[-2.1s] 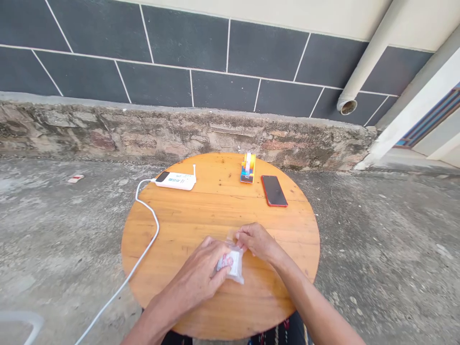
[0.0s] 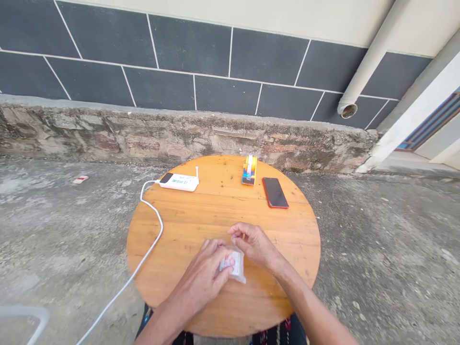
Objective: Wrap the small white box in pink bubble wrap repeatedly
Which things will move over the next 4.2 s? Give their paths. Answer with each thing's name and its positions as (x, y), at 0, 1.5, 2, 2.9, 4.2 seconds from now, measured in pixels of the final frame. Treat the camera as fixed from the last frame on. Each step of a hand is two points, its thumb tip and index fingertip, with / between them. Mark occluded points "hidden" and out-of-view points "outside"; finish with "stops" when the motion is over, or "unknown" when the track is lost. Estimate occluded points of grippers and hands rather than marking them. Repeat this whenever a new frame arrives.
small white box with red logo: (231, 264) (230, 262) (230, 261) (230, 260) (227, 255)
left hand: (227, 265)/(235, 259) (227, 264)/(232, 256) (223, 277)/(224, 247) (225, 272)/(222, 245) (219, 270)/(219, 238)
right hand: (235, 239)/(228, 237) (257, 276)/(241, 259) (237, 283)/(248, 239) (240, 274)/(246, 242) (237, 270)/(246, 239)

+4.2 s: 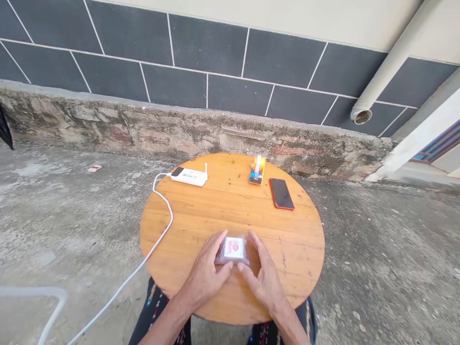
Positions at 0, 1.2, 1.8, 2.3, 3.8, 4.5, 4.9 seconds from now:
left hand: (225, 261)/(226, 232) (221, 257)/(224, 234) (219, 261)/(225, 235) (217, 259)/(228, 238) (219, 260)/(226, 256) (219, 259)/(227, 258) (222, 261)/(228, 262)
right hand: (242, 263)/(253, 235) (247, 261)/(251, 237) (255, 263)/(256, 259) (250, 262)/(248, 262) (253, 265)/(252, 269) (250, 260)/(246, 264) (251, 261)/(248, 264)

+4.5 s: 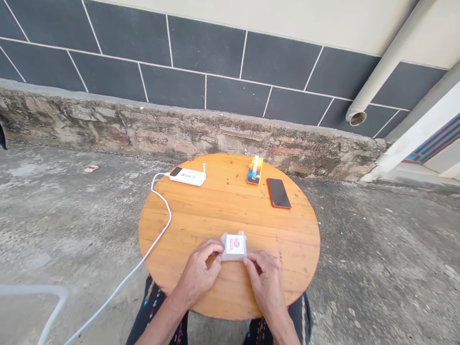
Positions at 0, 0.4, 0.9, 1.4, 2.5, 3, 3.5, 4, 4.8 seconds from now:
left hand: (218, 257)/(225, 255) (220, 259)/(226, 259) (220, 254)/(224, 255) (220, 255)/(223, 256) (219, 259)/(222, 256) (217, 255)/(223, 255) (222, 239)/(227, 230) (221, 242)/(228, 232) (223, 247)/(227, 234)
right hand: (248, 258)/(244, 262) (249, 258)/(246, 261) (249, 260)/(246, 266) (248, 261)/(247, 266) (252, 262)/(250, 267) (255, 260)/(251, 260) (255, 255)/(254, 237) (250, 259)/(252, 239) (252, 259)/(250, 241)

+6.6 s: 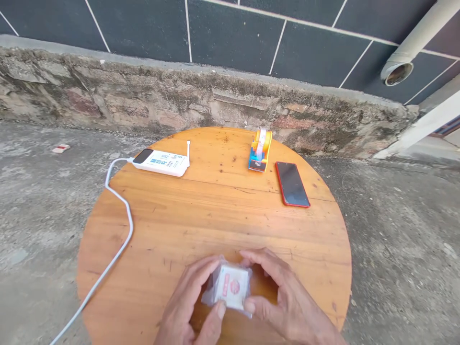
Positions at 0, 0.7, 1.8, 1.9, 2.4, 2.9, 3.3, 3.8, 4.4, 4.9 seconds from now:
small white box with red logo: (233, 287) (232, 289) (234, 281) (234, 278) stops
left hand: (217, 298)/(219, 262) (216, 306)/(220, 267) (214, 304)/(221, 267) (213, 300)/(219, 263) (214, 301)/(219, 262) (213, 303)/(217, 263) (197, 309)/(210, 263) (211, 300)/(213, 259) (214, 297)/(217, 261) (212, 300)/(219, 263)
right hand: (247, 302)/(242, 255) (241, 306)/(240, 255) (240, 297)/(240, 251) (239, 293)/(241, 247) (245, 299)/(250, 250) (254, 307)/(263, 257) (278, 310)/(277, 270) (281, 310)/(275, 275) (268, 304)/(266, 271) (249, 300)/(258, 257)

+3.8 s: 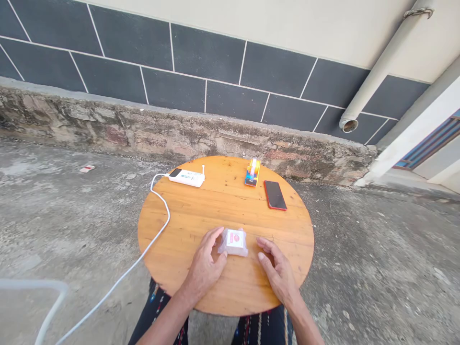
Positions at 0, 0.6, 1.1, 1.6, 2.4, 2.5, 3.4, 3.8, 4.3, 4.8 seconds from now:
left hand: (221, 251)/(223, 229) (223, 251)/(225, 230) (222, 251)/(226, 230) (222, 252)/(226, 230) (222, 252)/(227, 230) (222, 252)/(227, 231) (225, 244)/(226, 230) (225, 241)/(226, 230) (224, 245)/(226, 229) (225, 246)/(227, 229)
right hand: (261, 254)/(259, 240) (254, 249)/(253, 235) (243, 254)/(249, 228) (243, 254)/(248, 230) (249, 251)/(247, 237) (247, 246)/(244, 235) (237, 229)/(235, 234) (238, 231)/(235, 236) (234, 220)/(235, 225) (236, 210)/(236, 218)

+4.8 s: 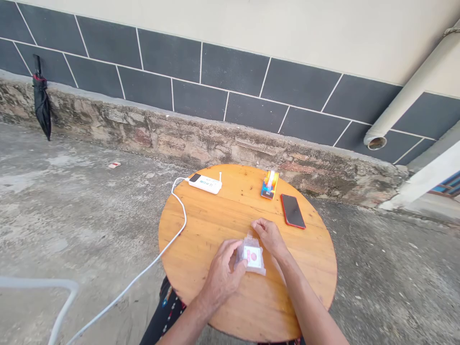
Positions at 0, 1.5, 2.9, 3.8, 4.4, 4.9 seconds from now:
small white box with red logo: (252, 257) (254, 272) stops
left hand: (242, 261)/(245, 243) (238, 255)/(247, 248) (237, 267)/(246, 249) (236, 258)/(242, 256) (228, 267)/(236, 242) (229, 265)/(239, 250)
right hand: (254, 224)/(253, 232) (260, 282)/(257, 260) (278, 277)/(274, 274) (282, 278)/(276, 274) (269, 268)/(261, 257) (272, 273)/(266, 269)

